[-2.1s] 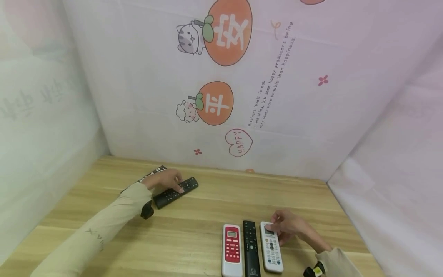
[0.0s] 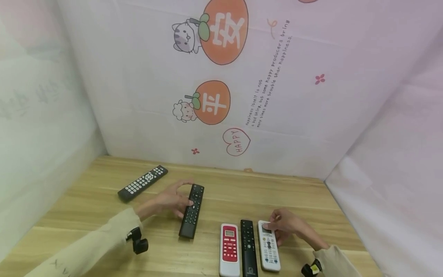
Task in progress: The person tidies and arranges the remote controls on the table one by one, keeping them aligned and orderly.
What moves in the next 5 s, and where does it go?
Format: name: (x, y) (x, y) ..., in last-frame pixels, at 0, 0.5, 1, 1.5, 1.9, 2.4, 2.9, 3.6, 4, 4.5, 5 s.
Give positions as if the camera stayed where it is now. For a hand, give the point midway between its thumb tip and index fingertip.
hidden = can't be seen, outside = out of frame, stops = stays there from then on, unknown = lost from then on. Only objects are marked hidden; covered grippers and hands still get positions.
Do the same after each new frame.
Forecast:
black remote with small dark buttons: (192, 211) (197, 224) (201, 235) (202, 241) (203, 243) stops
left hand: (196, 192) (201, 205) (205, 215) (207, 221) (206, 224) (206, 225) (198, 212) (179, 184) (171, 176) (159, 166) (154, 169)

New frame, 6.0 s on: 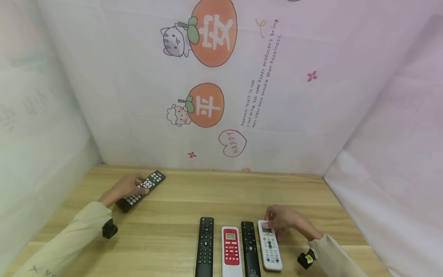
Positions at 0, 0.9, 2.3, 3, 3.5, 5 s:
dark gray remote with white buttons: (141, 191) (144, 198) (160, 203) (166, 218) (171, 229) (176, 245)
left hand: (150, 185) (149, 191) (164, 194) (169, 204) (175, 210) (182, 225)

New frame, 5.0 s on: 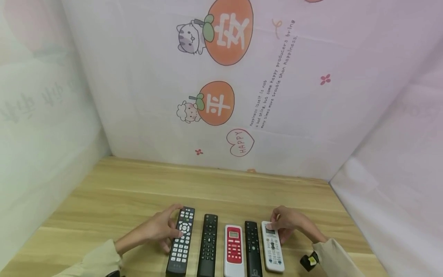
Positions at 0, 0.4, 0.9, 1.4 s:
left hand: (187, 221) (187, 223) (187, 219) (182, 199)
right hand: (275, 227) (275, 227) (275, 227) (270, 204)

